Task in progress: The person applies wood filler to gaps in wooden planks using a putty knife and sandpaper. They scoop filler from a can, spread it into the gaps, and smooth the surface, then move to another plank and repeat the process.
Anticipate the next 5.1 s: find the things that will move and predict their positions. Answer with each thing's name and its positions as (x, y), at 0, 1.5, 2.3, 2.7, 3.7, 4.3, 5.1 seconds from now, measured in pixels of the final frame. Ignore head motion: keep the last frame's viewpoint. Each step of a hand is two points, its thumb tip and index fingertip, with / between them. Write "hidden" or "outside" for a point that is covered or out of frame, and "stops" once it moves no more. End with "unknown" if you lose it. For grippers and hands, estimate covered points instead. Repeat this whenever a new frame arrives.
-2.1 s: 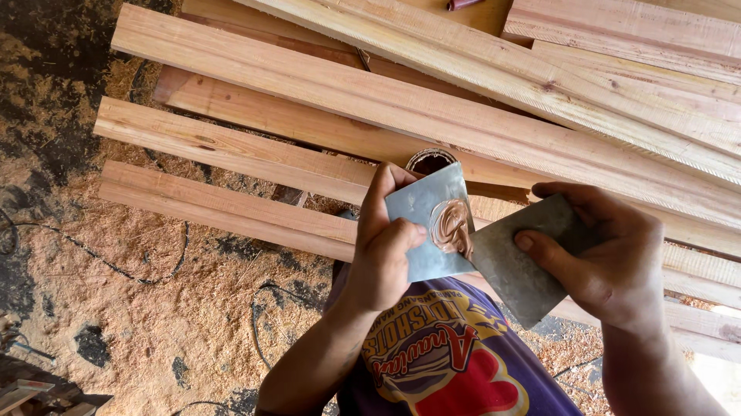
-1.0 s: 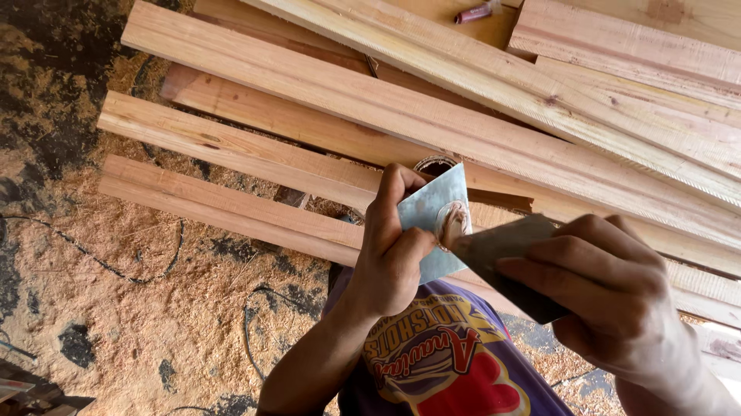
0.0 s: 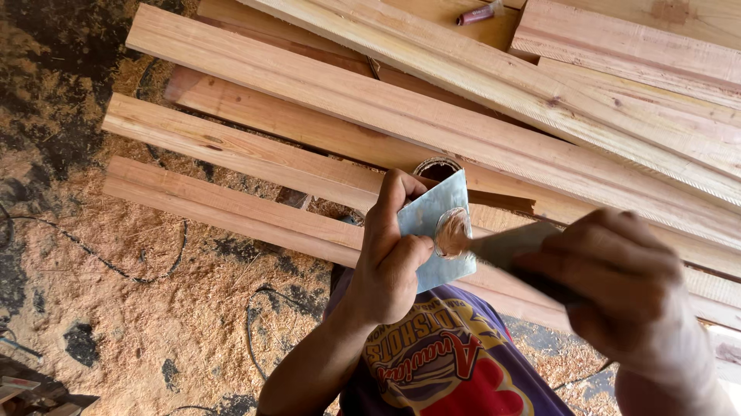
metal putty scraper blade: (440, 230) (453, 240) (449, 203) (471, 218) (496, 190) (532, 201) (574, 216)
metal putty scraper blade: (521, 254) (517, 273) (514, 256) (569, 236) (456, 179) (498, 175) (458, 197)
left hand: (421, 242)/(429, 209) (413, 223)/(442, 189) (426, 205)/(427, 175) (440, 209)/(446, 179) (465, 203)/(483, 195) (510, 235)/(518, 203) (449, 227)/(426, 169)
right hand: (558, 277)/(527, 249) (529, 248)/(524, 215) (529, 268)/(555, 260) (579, 223)/(578, 209) (516, 208)/(518, 192) (523, 225)/(555, 197) (569, 249)/(591, 226)

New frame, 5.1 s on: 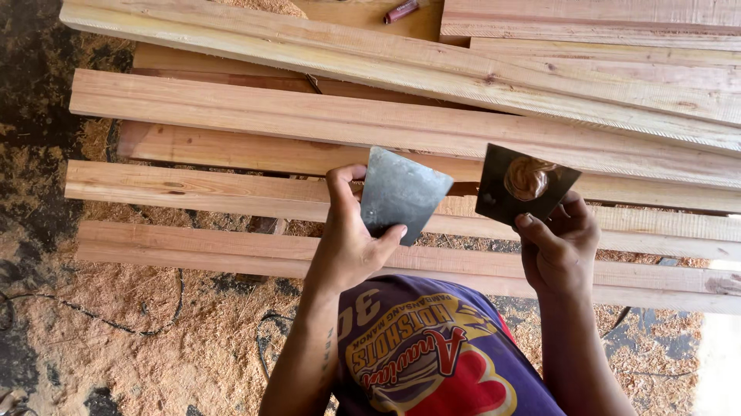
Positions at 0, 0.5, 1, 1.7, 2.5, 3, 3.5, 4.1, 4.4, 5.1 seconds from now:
metal putty scraper blade: (523, 187) (463, 171) (391, 188) (365, 188) (475, 217) (503, 205) (480, 218) (494, 203) (501, 194) (470, 251)
metal putty scraper blade: (402, 193) (436, 210) (363, 207) (342, 208) (442, 246) (407, 205) (410, 206) (401, 209) (351, 196) (410, 206)
long pinkish rabbeted plank: (417, 265) (417, 265) (417, 265) (475, 276) (414, 266) stops
left hand: (401, 225)/(364, 173) (402, 210)/(410, 202) (341, 224)/(354, 199) (333, 211)/(347, 179) (416, 242)/(427, 225) (375, 191)/(378, 178) (385, 188)/(374, 203) (377, 191)/(374, 196) (323, 192)/(314, 196) (384, 189)/(378, 194)
right hand: (525, 221)/(542, 193) (470, 202)/(483, 178) (493, 292)/(512, 294) (520, 283)/(564, 303) (489, 254)/(472, 233) (512, 228)/(513, 200) (477, 249)/(480, 217) (438, 274)/(446, 241) (504, 221)/(511, 196) (478, 292)/(487, 243)

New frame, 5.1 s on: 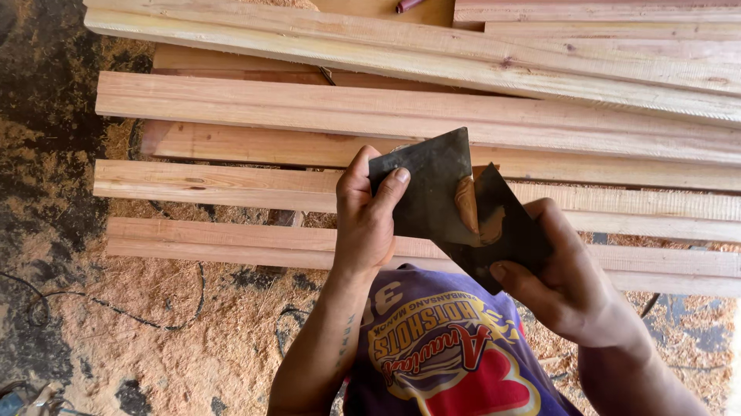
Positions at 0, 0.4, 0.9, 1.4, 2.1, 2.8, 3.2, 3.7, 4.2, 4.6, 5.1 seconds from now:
metal putty scraper blade: (492, 231) (461, 258) (502, 216) (506, 204) (543, 232) (581, 296) (539, 384) outside outside outside outside
metal putty scraper blade: (431, 187) (430, 181) (428, 200) (397, 181) (419, 197) (488, 272) (481, 281) (480, 354) (693, 336) outside outside
left hand: (404, 171)/(398, 177) (396, 166)/(385, 180) (398, 185)/(391, 200) (366, 170)/(360, 175) (391, 177)/(398, 163) (457, 265)/(467, 243) (455, 273)/(462, 254) (463, 344)/(485, 327) (682, 328)/(709, 310) outside outside
right hand: (502, 272)/(510, 222) (486, 278)/(489, 216) (501, 267)/(505, 204) (512, 247)/(511, 199) (556, 256)/(554, 243) (580, 328)/(567, 318) (581, 395)/(557, 385) outside outside outside outside

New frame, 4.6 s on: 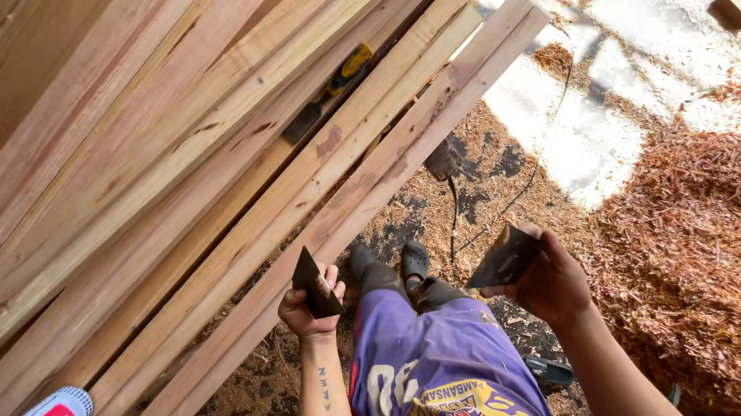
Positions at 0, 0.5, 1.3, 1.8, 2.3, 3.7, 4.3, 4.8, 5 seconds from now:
metal putty scraper blade: (505, 259) (529, 138) (482, 35) (503, 128) (487, 142) (521, 123) (550, 6) (513, 8) outside
metal putty scraper blade: (315, 285) (350, 151) (466, 98) (498, 171) (492, 188) (518, 168) (530, 62) (550, 28) (575, 38)
long pinkish rabbeted plank: (342, 220) (342, 220) (342, 220) (360, 215) (353, 200) (402, 75) stops
long pale yellowish rabbeted plank: (284, 208) (284, 208) (284, 208) (284, 208) (284, 208) (380, 111) (427, 55) stops
left hand: (296, 289)/(307, 266) (333, 152)/(347, 125) (475, 98)/(471, 86) (513, 161)/(543, 147) (509, 178)/(538, 168) (532, 159)/(502, 158) (545, 49)/(506, 53) (564, 30)/(553, 15) (585, 36)/(560, 28)
right hand: (548, 227)/(515, 232) (569, 91)/(528, 94) (445, 4)/(440, 48) (540, 22)/outside (579, 6)/(514, 57) (437, 2)/outside outside/(510, 19) outside outside

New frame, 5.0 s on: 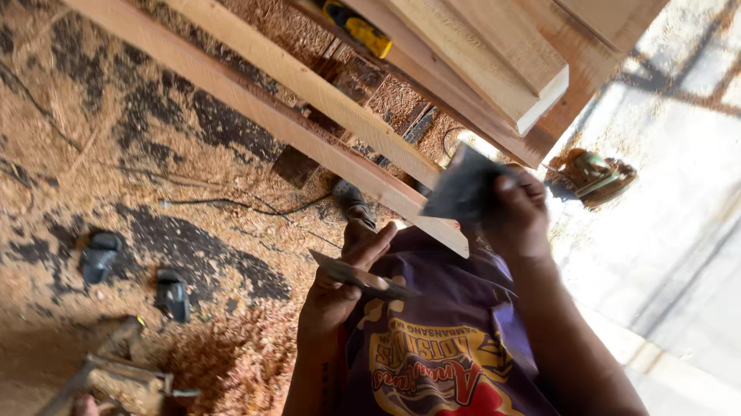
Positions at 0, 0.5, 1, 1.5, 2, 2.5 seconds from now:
metal putty scraper blade: (465, 188) (524, 170) (577, 175) (599, 162) (580, 176) (565, 189)
metal putty scraper blade: (359, 276) (403, 263) (421, 168) (433, 158) (433, 163) (423, 188)
left hand: (363, 284)/(367, 261) (425, 266)/(422, 247) (422, 178)/(401, 168) (428, 163)/(408, 168) (422, 165)/(405, 168) (416, 187)/(399, 189)
right hand: (499, 170)/(487, 163) (541, 148)/(515, 153) (597, 148)/(582, 150) (614, 132)/(602, 142) (589, 147)/(586, 155) (570, 170)/(573, 178)

